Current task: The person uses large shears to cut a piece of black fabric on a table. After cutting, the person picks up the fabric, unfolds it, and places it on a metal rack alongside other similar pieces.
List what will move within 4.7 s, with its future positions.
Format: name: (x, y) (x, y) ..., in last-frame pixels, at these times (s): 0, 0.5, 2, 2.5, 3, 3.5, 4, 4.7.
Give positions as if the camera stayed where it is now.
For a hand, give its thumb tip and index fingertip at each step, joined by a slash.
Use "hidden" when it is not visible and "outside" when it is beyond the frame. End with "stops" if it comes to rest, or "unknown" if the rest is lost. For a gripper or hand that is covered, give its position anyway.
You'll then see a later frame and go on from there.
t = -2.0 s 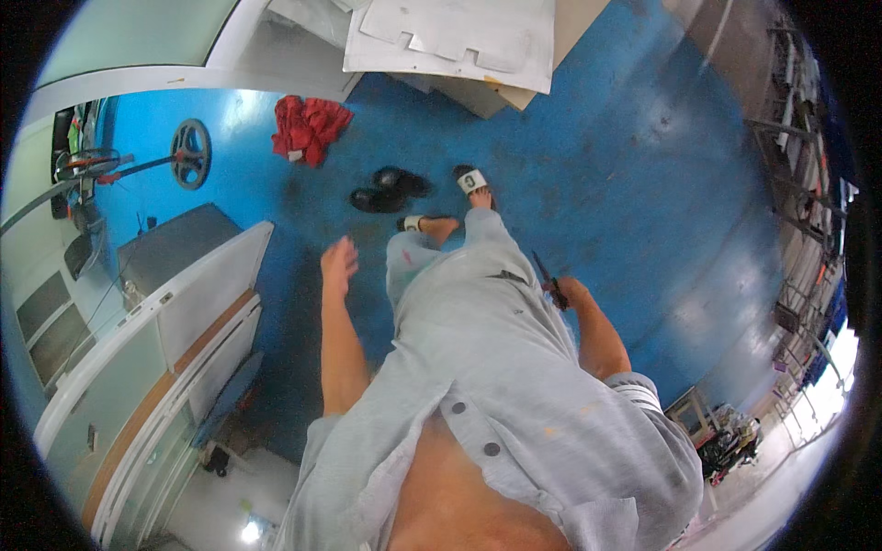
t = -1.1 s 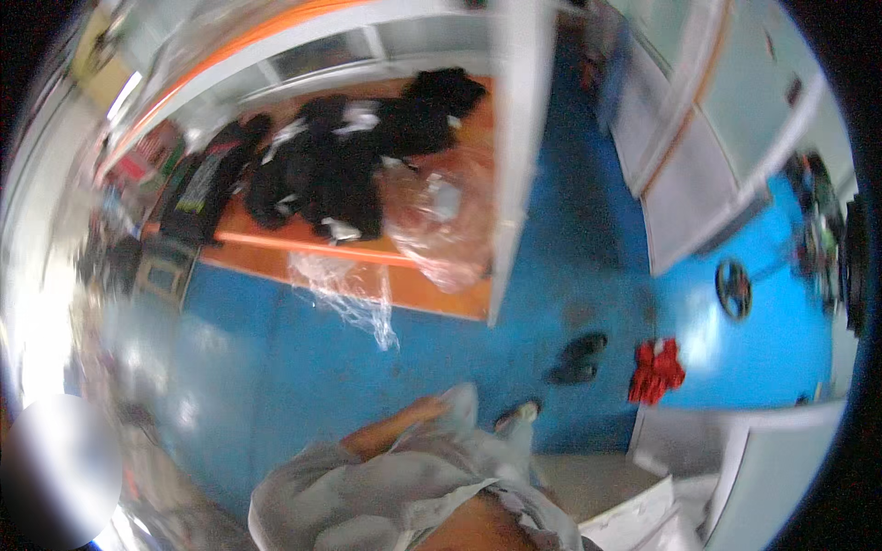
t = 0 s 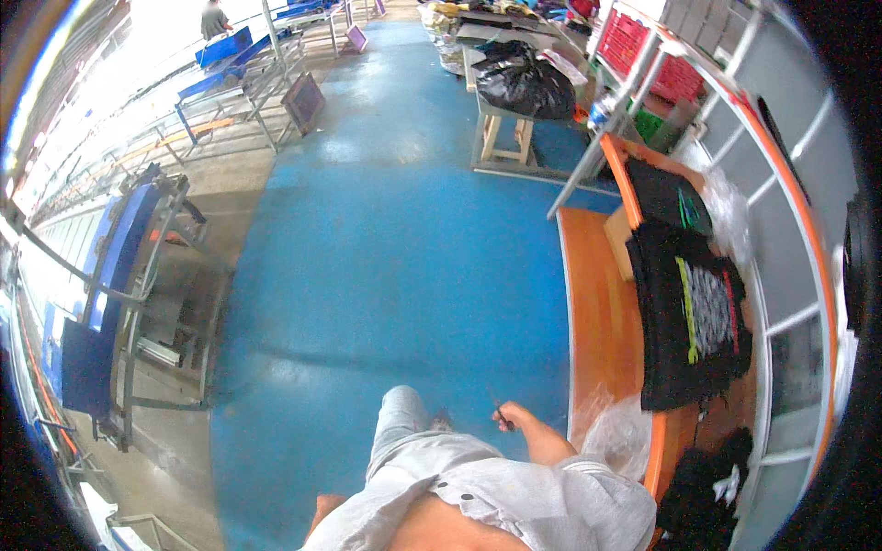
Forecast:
large black-handled shears: (502, 415) (460, 279) (410, 85) (450, 80) (448, 79) (448, 79) (448, 74) (428, 66)
black fabric piece: (499, 51) (499, 51) (499, 51) (499, 51) (474, 58) (473, 59) stops
left hand: (342, 503)/(339, 504) (306, 285)/(305, 289) (445, 69)/(443, 72) stops
right hand: (490, 418)/(494, 420) (447, 283)/(452, 287) (401, 78)/(399, 79) (446, 76)/(444, 77) (446, 75)/(443, 76) (445, 75)/(442, 76) (447, 71)/(443, 73) (425, 50)/(421, 60)

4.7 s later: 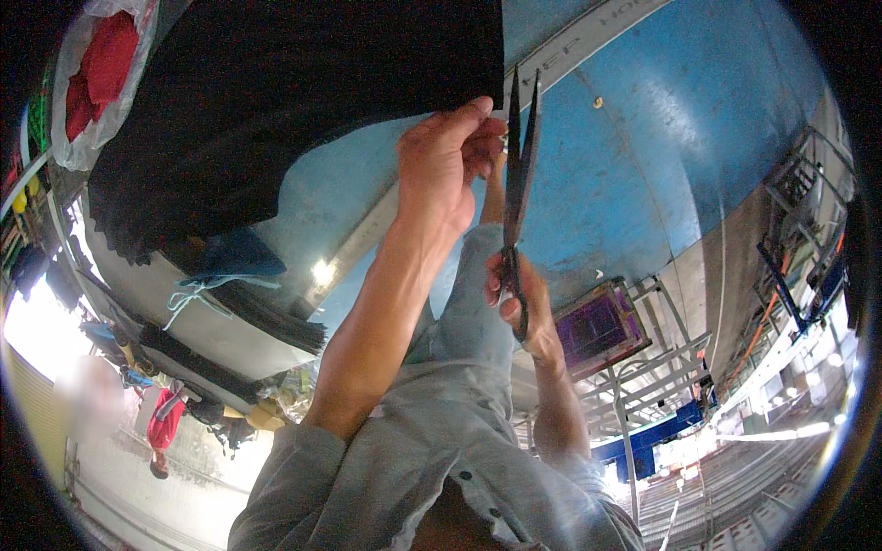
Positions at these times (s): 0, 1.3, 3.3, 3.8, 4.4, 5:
large black-handled shears: (518, 207) (506, 187) (516, 203) (518, 223) (508, 213) (510, 184)
black fabric piece: (303, 80) (313, 84) (313, 90) (318, 89) (317, 95) (317, 98)
left hand: (483, 106)/(485, 112) (493, 112)/(486, 139) (488, 112)/(484, 137) (482, 114)/(480, 131) (491, 120)/(486, 142) (492, 126)/(496, 128)
right hand: (511, 302)/(492, 264) (502, 285)/(483, 259) (513, 295)/(492, 271) (507, 307)/(495, 282) (508, 303)/(486, 275) (504, 277)/(493, 257)

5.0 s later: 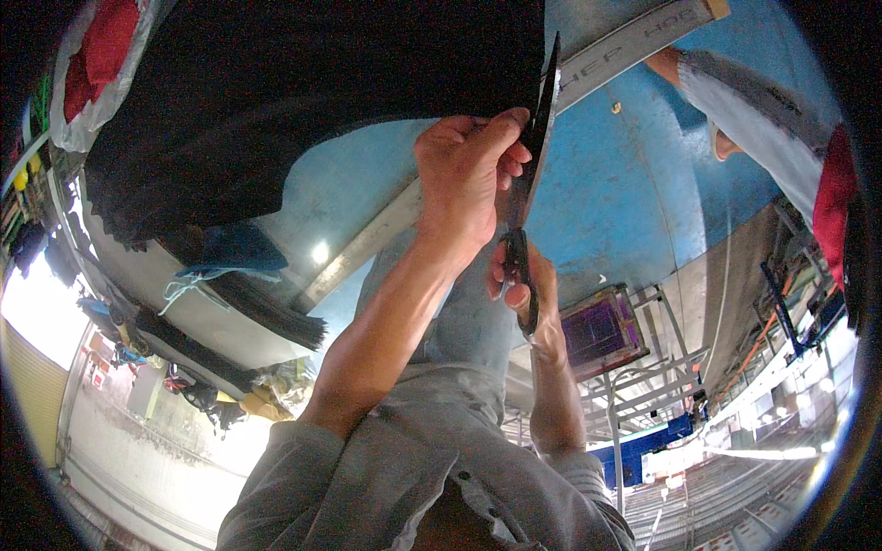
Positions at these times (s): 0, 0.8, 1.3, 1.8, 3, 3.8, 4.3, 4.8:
left hand: (514, 121)/(518, 124) (520, 120)/(520, 134) (520, 121)/(520, 139) (521, 120)/(521, 143) (524, 125)/(524, 144) (526, 124)/(529, 144) (530, 123)/(533, 149) (531, 122)/(534, 150)
right hand: (514, 288)/(501, 261) (507, 280)/(501, 274) (502, 275)/(499, 277) (498, 272)/(502, 279) (522, 284)/(516, 265) (507, 269)/(518, 269) (504, 266)/(517, 270) (503, 262)/(517, 272)

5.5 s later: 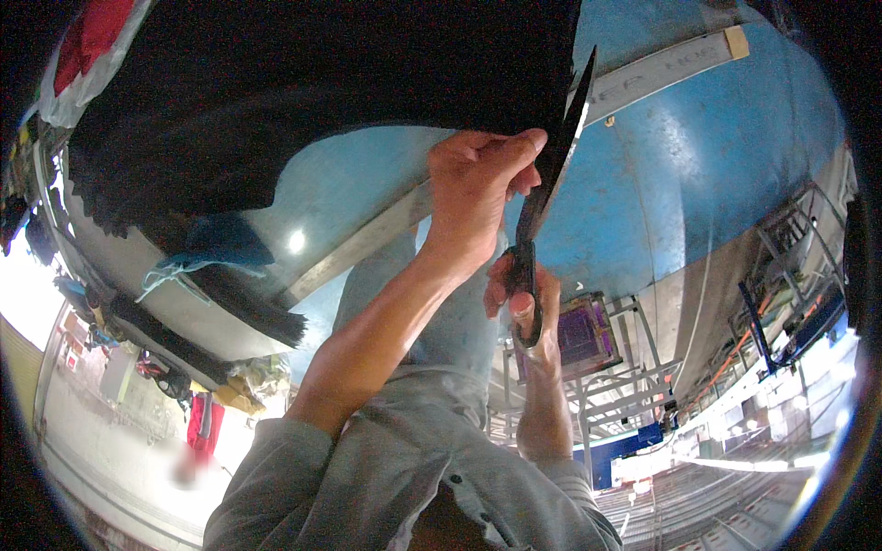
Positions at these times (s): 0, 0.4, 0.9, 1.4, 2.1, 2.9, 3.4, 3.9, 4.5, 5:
large black-handled shears: (542, 200) (539, 197) (550, 168) (547, 237) (567, 231) (644, 203) (634, 209) (597, 84) (602, 75) (628, 100)
black fabric piece: (322, 74) (323, 72) (320, 72) (324, 47) (324, 47) (324, 47) (324, 47) (281, 36) (283, 42) (296, 43)
left hand: (539, 142)/(538, 159) (538, 144)/(534, 163) (539, 146)/(536, 161) (524, 158)/(520, 138) (576, 116)/(579, 22) outside (582, 14)/outside (450, 192)/(457, 194) (484, 126)/(512, 126) (509, 103)/(515, 104)
right hand: (520, 301)/(501, 275) (522, 301)/(497, 269) (529, 271)/(513, 249) (521, 327)/(506, 305) (537, 327)/(522, 302) (621, 299)/(606, 275) (604, 281)/(597, 269) (530, 129)/(547, 138) (538, 120)/(555, 131) (565, 168)/(567, 172)

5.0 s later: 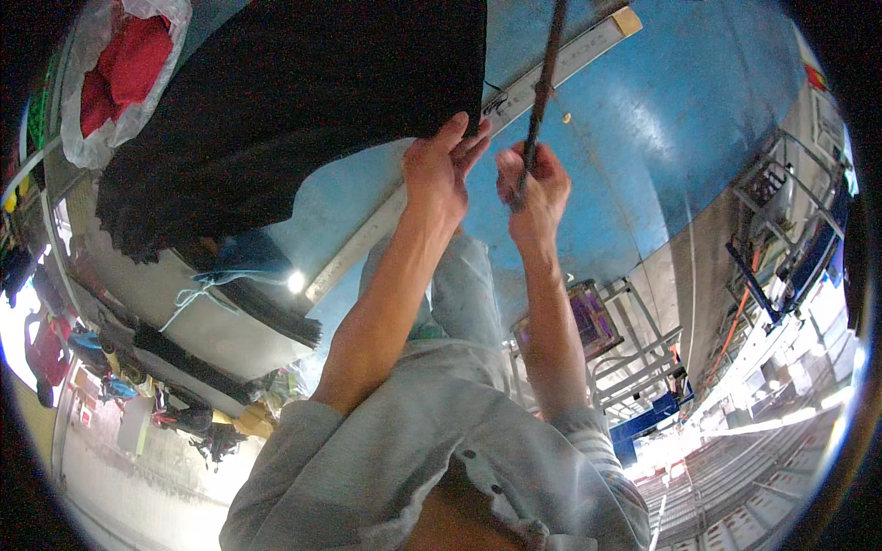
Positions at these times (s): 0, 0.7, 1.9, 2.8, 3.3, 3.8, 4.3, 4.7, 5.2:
large black-handled shears: (542, 96) (543, 163) (534, 106) (484, 216) (485, 200) (484, 193) (480, 199) (482, 204) (483, 206)
black fabric piece: (303, 94) (314, 102) (312, 107) (315, 109) (317, 110) (319, 112) (316, 110) (316, 114) (322, 116)
left hand: (459, 118)/(464, 118) (453, 151)/(464, 158) (462, 127)/(467, 131) (470, 137)/(469, 145) (474, 139)/(475, 143) (476, 140)/(469, 149) (473, 144)/(470, 154) (474, 146)/(474, 161) (476, 147)/(473, 161)
right hand: (503, 155)/(509, 159) (498, 222)/(507, 219) (506, 146)/(511, 149) (482, 293)/(476, 274) (489, 269)/(470, 258) (484, 275)/(474, 261) (471, 276)/(463, 267) (467, 276)/(466, 273) (465, 274)/(467, 274)

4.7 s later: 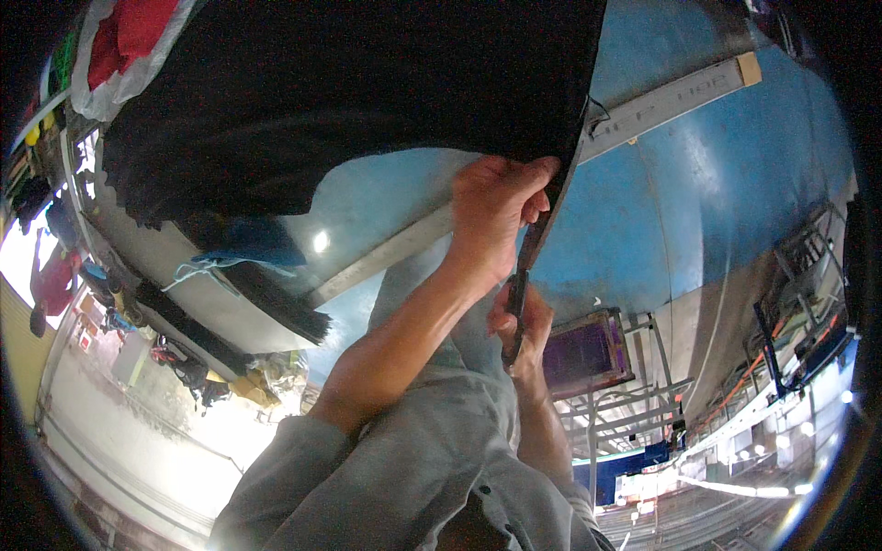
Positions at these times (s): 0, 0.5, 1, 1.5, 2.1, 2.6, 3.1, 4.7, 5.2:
large black-handled shears: (537, 231) (538, 234) (540, 236) (540, 237) (539, 238) (543, 238) (551, 235) (552, 231) (558, 215)
right hand: (503, 319)/(501, 304) (502, 316)/(501, 306) (498, 312)/(504, 308) (496, 307)/(501, 310) (493, 305)/(499, 309) (502, 320)/(505, 315) (515, 324)/(514, 312) (509, 299)/(514, 303) (519, 299)/(518, 291)

